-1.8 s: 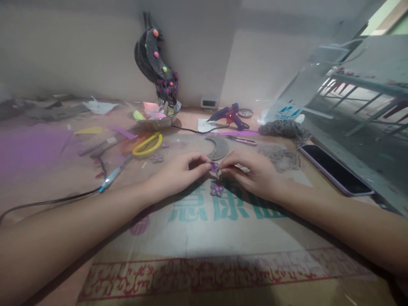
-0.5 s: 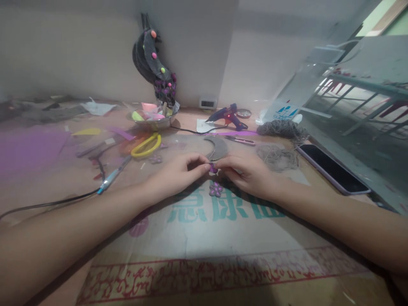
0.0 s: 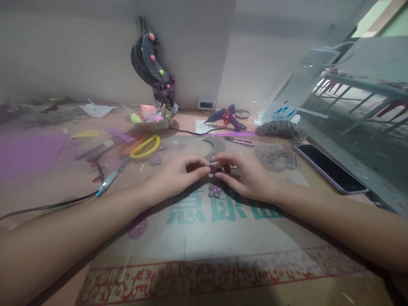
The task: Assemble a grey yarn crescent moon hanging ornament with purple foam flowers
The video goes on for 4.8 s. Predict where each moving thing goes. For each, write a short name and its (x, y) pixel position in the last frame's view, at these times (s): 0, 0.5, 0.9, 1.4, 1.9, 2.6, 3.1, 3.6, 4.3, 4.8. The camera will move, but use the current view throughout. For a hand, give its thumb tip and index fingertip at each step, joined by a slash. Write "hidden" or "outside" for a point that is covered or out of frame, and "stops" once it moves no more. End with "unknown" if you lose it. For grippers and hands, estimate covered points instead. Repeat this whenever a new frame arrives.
purple foam flower: (212, 170) (212, 169) (212, 169) (212, 168) (210, 169) (210, 164) (212, 166) (223, 157) (222, 159) (217, 162)
short grey yarn strand: (214, 176) (214, 176) (215, 176) (215, 175) (214, 173) (221, 164) (220, 164) (219, 165) (217, 167) (213, 167)
left hand: (210, 169)/(211, 173) (211, 173)/(211, 177) (211, 172)/(212, 175) (211, 172)/(212, 175) (211, 174)/(213, 173) (209, 167)/(206, 166) (209, 168)/(206, 154) (200, 151)/(196, 161) (203, 157)/(204, 160) (207, 158)/(205, 167)
right hand: (218, 173)/(212, 164) (214, 176)/(208, 167) (222, 171)/(215, 169) (223, 172)/(213, 173) (224, 171)/(215, 172) (228, 164)/(230, 160) (220, 164)/(218, 167) (232, 158)/(230, 162) (230, 161)/(227, 164) (226, 163)/(224, 166)

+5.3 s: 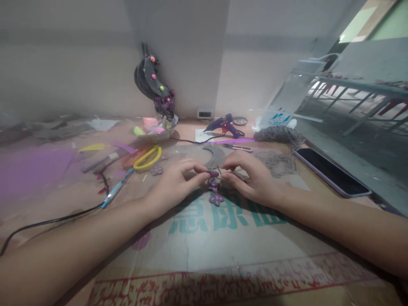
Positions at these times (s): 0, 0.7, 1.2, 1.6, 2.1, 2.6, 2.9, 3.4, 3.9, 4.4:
purple foam flower: (214, 174) (213, 176) (209, 171) (206, 168) (204, 168) (207, 168) (210, 171) (211, 173) (212, 178) (212, 174)
short grey yarn strand: (219, 171) (219, 168) (219, 167) (216, 167) (214, 165) (217, 165) hidden hidden hidden (207, 181)
left hand: (209, 175)/(207, 179) (208, 177)/(206, 180) (204, 165)/(202, 171) (204, 166)/(200, 167) (204, 163)/(201, 169) (206, 169)/(205, 171) (207, 173)/(204, 172) (211, 178)/(209, 177) (210, 177)/(211, 180) (195, 156)/(194, 157)
right hand: (223, 176)/(222, 173) (222, 181)/(216, 175) (223, 165)/(220, 162) (221, 169)/(215, 168) (225, 160)/(220, 143) (226, 161)/(233, 171) (219, 172)/(218, 174) (215, 175)/(214, 179) (214, 180)/(213, 182) (216, 175)/(215, 178)

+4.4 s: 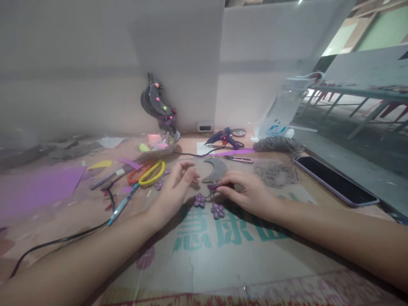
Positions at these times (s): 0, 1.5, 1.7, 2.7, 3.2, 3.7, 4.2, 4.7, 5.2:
short grey yarn strand: (209, 195) (209, 195) (208, 196) (209, 195) (208, 196) (209, 196) (208, 195) (214, 196) (216, 182)
left hand: (196, 170)/(196, 171) (204, 180)/(197, 185) (201, 175)/(193, 189) (208, 184)/(202, 189) (202, 183)/(196, 186) (204, 179)/(196, 185) (204, 180)/(205, 176) (210, 189)/(209, 192) (210, 188)/(209, 194)
right hand: (217, 188)/(216, 191) (218, 187)/(216, 190) (218, 187)/(216, 189) (218, 188)/(216, 190) (217, 188)/(216, 191) (218, 188)/(216, 191) (218, 187)/(216, 189) (217, 189)/(221, 193) (220, 187)/(211, 182)

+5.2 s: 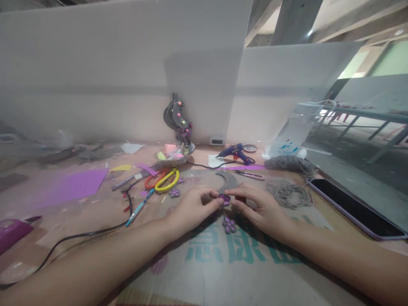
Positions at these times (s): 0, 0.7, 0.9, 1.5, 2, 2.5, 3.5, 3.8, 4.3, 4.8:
short grey yarn strand: (229, 196) (229, 203) (227, 204) (226, 207) (228, 205) hidden hidden (231, 194) (228, 197) hidden
right hand: (233, 201)/(225, 195) (234, 199)/(231, 197) (232, 200)/(226, 195) (233, 201)/(225, 195) (232, 199)/(230, 199) (230, 203)/(228, 206) (231, 204)/(222, 179) (236, 191)/(230, 184) (247, 172)/(242, 170) (252, 174)/(243, 172)

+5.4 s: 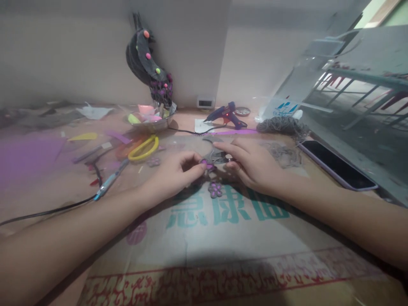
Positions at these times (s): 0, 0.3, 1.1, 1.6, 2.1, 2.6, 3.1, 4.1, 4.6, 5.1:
pink thread snips: (222, 159) (218, 160) (219, 163) (219, 158) (219, 160) (219, 161) (219, 163) (232, 141) (239, 129) (239, 129)
left hand: (206, 166)/(201, 173) (206, 167)/(201, 174) (206, 169)/(202, 175) (207, 168)/(203, 175) (205, 167)/(201, 173) (207, 168)/(202, 174) (207, 169)/(203, 174) (209, 167)/(209, 169) (208, 167)/(208, 168) (209, 168)/(206, 170)
right hand: (226, 164)/(214, 148) (224, 164)/(213, 153) (224, 164)/(213, 158) (226, 160)/(215, 152) (224, 163)/(214, 156) (223, 164)/(214, 156) (223, 166)/(214, 158) (231, 141)/(222, 132) (221, 168)/(213, 163) (221, 172)/(211, 167)

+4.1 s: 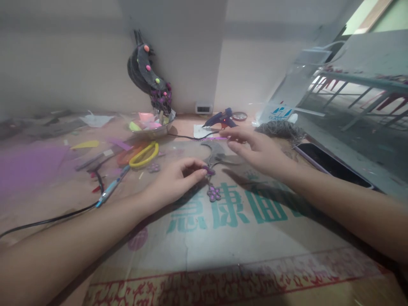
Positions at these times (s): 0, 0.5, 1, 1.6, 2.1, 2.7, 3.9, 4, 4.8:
short grey yarn strand: (215, 164) hidden hidden (210, 179) hidden hidden (211, 164) (211, 164) (220, 160)
pink thread snips: (230, 145) (235, 135) stops
right hand: (228, 146)/(219, 137) (219, 173)/(212, 168) (219, 176)/(209, 171) (215, 174)/(215, 170) (213, 177)/(213, 177) (214, 176)/(214, 177) (214, 174)/(207, 160) (214, 174)/(208, 167) (229, 146)/(231, 155)

